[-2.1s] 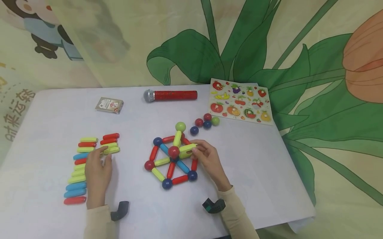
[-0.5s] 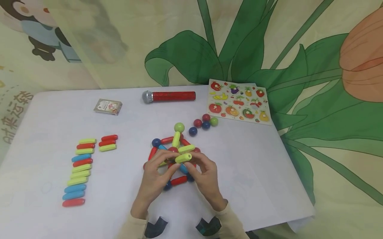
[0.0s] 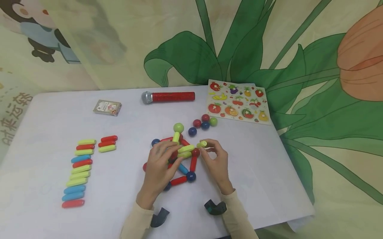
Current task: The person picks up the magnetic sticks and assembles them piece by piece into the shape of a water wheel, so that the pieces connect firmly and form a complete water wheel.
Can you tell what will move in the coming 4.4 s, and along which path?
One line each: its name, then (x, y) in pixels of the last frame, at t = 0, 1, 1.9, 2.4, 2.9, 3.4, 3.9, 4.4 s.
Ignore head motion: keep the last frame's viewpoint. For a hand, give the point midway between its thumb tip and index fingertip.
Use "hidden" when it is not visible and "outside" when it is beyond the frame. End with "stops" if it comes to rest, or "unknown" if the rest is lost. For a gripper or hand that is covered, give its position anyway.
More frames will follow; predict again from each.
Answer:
magnetic stick-and-ball wheel: (171, 161) (171, 161) (172, 161) (172, 161) (172, 161) (172, 161) (171, 161) (174, 154)
yellow-green magnetic stick: (186, 149) (186, 149) (186, 149) (186, 149) (186, 149) (186, 149) (186, 149) (182, 135)
yellow-green magnetic stick: (202, 145) (196, 151) (196, 151) (196, 151) (196, 151) (196, 151) (196, 151) hidden
dark blue magnetic ball: (192, 132) (192, 132) (200, 143) (198, 144) (198, 145) (198, 145) (198, 145) (189, 126)
yellow-green magnetic stick: (107, 148) (107, 148) (107, 148) (107, 148) (107, 148) (109, 148) (127, 147) (164, 169)
left hand: (181, 154) (183, 150) (182, 152) (183, 152) (152, 146) (105, 151) (125, 150) (163, 172)
right hand: (199, 145) (191, 134) (198, 142) (196, 143) (202, 152) (188, 178) (188, 178) (198, 158)

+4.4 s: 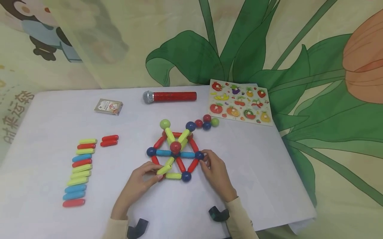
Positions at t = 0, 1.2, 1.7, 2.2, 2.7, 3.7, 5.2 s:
yellow-green magnetic stick: (165, 169) (190, 146) stops
red magnetic stick: (109, 143) (111, 143) (114, 148) (155, 157) (190, 161) (203, 145) (201, 148)
dark blue magnetic ball: (207, 125) (207, 125) (207, 125) (207, 125) (207, 125) (207, 125) (203, 140)
left hand: (163, 173) (111, 144) (113, 149) (154, 160) (184, 165) (184, 147) (184, 147)
right hand: (199, 159) (193, 146) (203, 147) (188, 163) (189, 160) (200, 146) (201, 139)

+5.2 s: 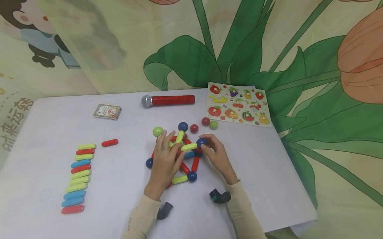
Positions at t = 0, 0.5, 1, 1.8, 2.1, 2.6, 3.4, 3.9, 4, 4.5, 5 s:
dark blue magnetic ball: (183, 127) (183, 127) (183, 127) (173, 123) (168, 125) (168, 126) (168, 126) (168, 126) (166, 127) (165, 130) (165, 130)
yellow-green magnetic stick: (189, 147) (189, 147) (189, 147) (188, 138) stops
dark blue magnetic ball: (202, 143) (202, 144) (201, 143) (197, 130) (193, 125) (193, 126) (193, 126) (192, 126) (191, 126) stops
red magnetic stick: (109, 143) (109, 143) (111, 143) (157, 167) (171, 171) (189, 164) (195, 146) stops
left hand: (183, 150) (173, 150) (119, 143) (158, 168) (170, 173) (181, 167) (137, 158) (155, 153) (155, 156) (78, 192) (66, 206)
right hand: (200, 142) (203, 144) (191, 175) (199, 164) (200, 158) (191, 163) (195, 146) (201, 151) (203, 153) stops

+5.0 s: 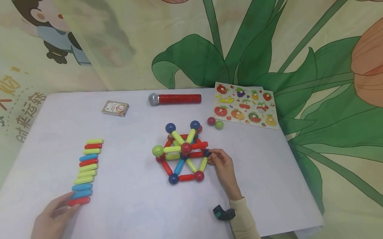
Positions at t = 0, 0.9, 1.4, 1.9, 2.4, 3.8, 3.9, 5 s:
red magnetic stick: (79, 201) (147, 179) (191, 164) (211, 149) (210, 149) stops
red magnetic ball: (200, 129) (200, 129) (200, 129) (200, 129) (200, 129) (213, 145) stops
right hand: (209, 153) (212, 154) (192, 164) (208, 149) (210, 146) (210, 143) (209, 145) (212, 155)

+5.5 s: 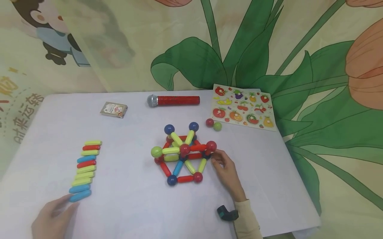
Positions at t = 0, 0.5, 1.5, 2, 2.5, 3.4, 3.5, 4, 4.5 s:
yellow-green magnetic stick: (177, 139) (177, 139) (177, 139) (177, 139) (177, 139) (177, 139) (177, 139) (171, 145) (171, 149)
dark blue magnetic ball: (169, 129) (169, 129) (169, 129) (169, 129) (169, 129) (169, 129) (169, 129) (159, 167) (182, 171)
dark blue magnetic ball: (194, 127) (194, 127) (194, 127) (194, 127) (194, 127) (194, 127) (194, 127) (157, 140) (158, 157)
red magnetic stick: (198, 147) (198, 147) (198, 147) (198, 147) (198, 147) (198, 147) (198, 147) (181, 137) (172, 136)
red magnetic ball: (211, 146) (211, 146) (211, 146) (211, 146) (211, 146) (211, 146) (211, 146) (179, 125) (161, 130)
light blue magnetic stick: (80, 196) (107, 177) (161, 139) (163, 141) (174, 172) (174, 172) (174, 172) (173, 173) (195, 163)
right hand: (211, 155) (211, 156) (211, 156) (212, 156) (208, 162) (209, 156) (210, 160) (185, 185) (202, 167)

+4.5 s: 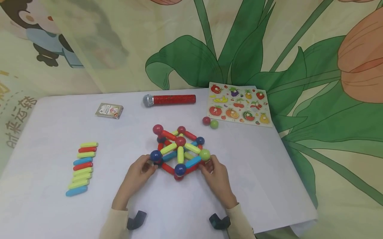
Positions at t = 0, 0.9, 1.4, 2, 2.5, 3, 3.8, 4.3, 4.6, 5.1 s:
yellow-green magnetic stick: (168, 149) (174, 157) stops
dark blue magnetic ball: (180, 170) (197, 164) stops
dark blue magnetic ball: (156, 157) (169, 171) stops
red magnetic stick: (169, 135) (165, 146) stops
red magnetic ball: (158, 129) (151, 148) stops
light blue magnetic stick: (193, 162) (201, 152) stops
light blue magnetic stick: (77, 191) (77, 191) (77, 191) (112, 174) (184, 168) stops
yellow-green magnetic stick: (78, 184) (78, 184) (78, 184) (78, 184) (78, 184) (78, 184) (79, 186) (80, 187) (92, 183) (155, 162)
left hand: (156, 163) (154, 172) (70, 190) (108, 178) (179, 173) (181, 170) (101, 167) (75, 188) (91, 183) (154, 163)

